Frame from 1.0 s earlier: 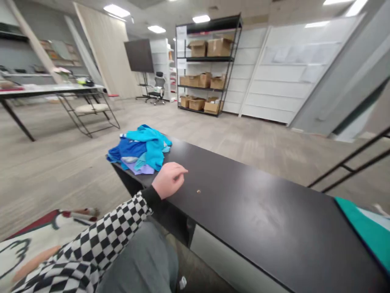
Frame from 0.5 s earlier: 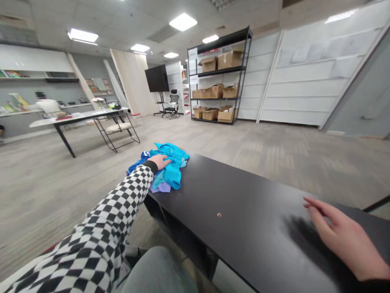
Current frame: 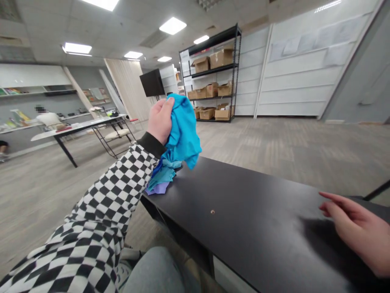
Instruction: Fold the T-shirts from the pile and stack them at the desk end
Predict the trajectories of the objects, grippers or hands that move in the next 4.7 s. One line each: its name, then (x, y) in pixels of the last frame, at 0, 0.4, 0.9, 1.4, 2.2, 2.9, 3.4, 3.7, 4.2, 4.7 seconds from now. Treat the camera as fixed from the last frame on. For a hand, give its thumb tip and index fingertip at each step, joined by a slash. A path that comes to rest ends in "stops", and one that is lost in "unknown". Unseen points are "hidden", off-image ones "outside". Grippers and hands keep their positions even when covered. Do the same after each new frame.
turquoise T-shirt with white calligraphy: (182, 130) (239, 203) (249, 220) (254, 219) (262, 226) (261, 260) (259, 256) (254, 248) (255, 252) (251, 248)
left hand: (170, 97)/(176, 111) (232, 192)/(227, 181) (238, 208)/(239, 199) (199, 178)/(201, 178) (233, 231)/(228, 223) (234, 237)/(220, 228) (256, 243)/(257, 211) (218, 203)/(216, 190) (215, 198)/(207, 187) (224, 215)/(223, 197)

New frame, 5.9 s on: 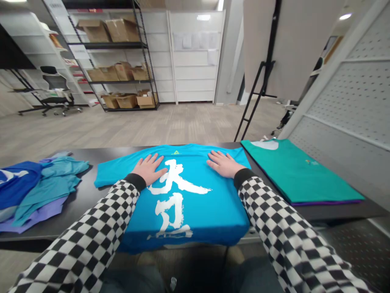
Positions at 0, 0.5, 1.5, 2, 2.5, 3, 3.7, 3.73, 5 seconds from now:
turquoise T-shirt with white calligraphy: (180, 194) (183, 193) (188, 194) stops
left hand: (167, 168)/(163, 157) (188, 150)/(188, 145) (209, 157)/(208, 148) (212, 158)/(209, 148) (213, 157)/(213, 150) (212, 157)/(212, 152) (212, 157)/(212, 151) (212, 157)/(212, 151) (209, 153)/(208, 147)
right hand: (207, 162)/(208, 154) (226, 151)/(224, 147) (243, 164)/(242, 162) (226, 169)/(232, 157) (238, 158)/(234, 155) (240, 150)/(244, 154) (244, 148)/(246, 150) (244, 148)/(246, 150) (240, 151)/(239, 152)

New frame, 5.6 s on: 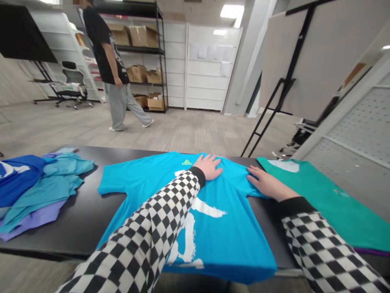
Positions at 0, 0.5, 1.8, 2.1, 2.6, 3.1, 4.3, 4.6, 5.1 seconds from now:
right hand: (248, 175)/(245, 169) (250, 175)/(253, 164) (252, 181)/(255, 176) (254, 178)/(257, 174) (262, 177)/(261, 173) (259, 171)/(259, 173) (231, 177)/(234, 166) stops

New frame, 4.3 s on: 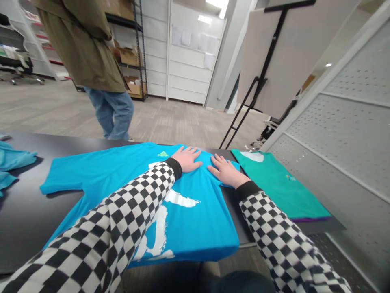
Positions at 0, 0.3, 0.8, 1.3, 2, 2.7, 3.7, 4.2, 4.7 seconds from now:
turquoise T-shirt with white calligraphy: (166, 202) (165, 201) (164, 201) (168, 197) (165, 195) (151, 190) (151, 195) (158, 192) (158, 199)
left hand: (203, 162)/(201, 152) (202, 162)/(200, 151) (200, 160)/(200, 151) (202, 162)/(200, 151) (202, 162)/(200, 150) (229, 187)/(226, 187) (233, 188)/(230, 190) (226, 186)/(227, 186) (182, 160)/(177, 148)
right hand: (207, 167)/(210, 156) (206, 167)/(211, 157) (207, 166)/(211, 156) (206, 165)/(211, 156) (220, 162)/(218, 157) (222, 165)/(219, 161) (222, 165)/(219, 161) unknown

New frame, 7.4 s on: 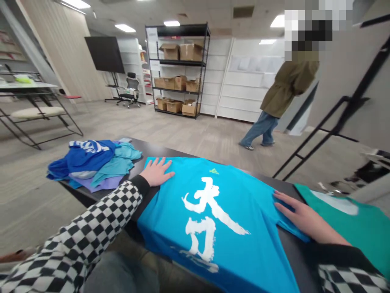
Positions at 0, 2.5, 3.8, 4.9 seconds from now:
left hand: (174, 172)/(171, 161) (140, 217)/(137, 219) (136, 213)/(133, 215) (143, 230)/(137, 231)

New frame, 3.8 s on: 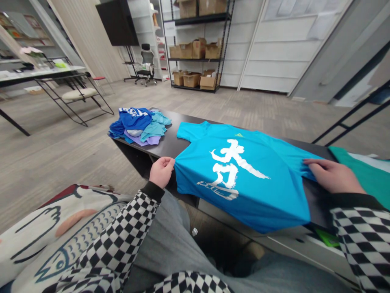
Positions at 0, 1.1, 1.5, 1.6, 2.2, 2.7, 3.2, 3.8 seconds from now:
left hand: (177, 159)/(174, 162) (183, 171)/(178, 173) (182, 141)/(185, 141) (187, 136)/(190, 134) (185, 134)/(185, 134) (189, 147)/(188, 149) (192, 145)/(193, 141) (206, 159)/(205, 146)
right hand: (311, 163)/(304, 164) (315, 164)/(309, 162) (277, 168)/(274, 161) (259, 172)/(260, 162) (261, 178)/(259, 164) (269, 179)/(264, 173) (276, 176)/(271, 168) (274, 178)/(275, 168)

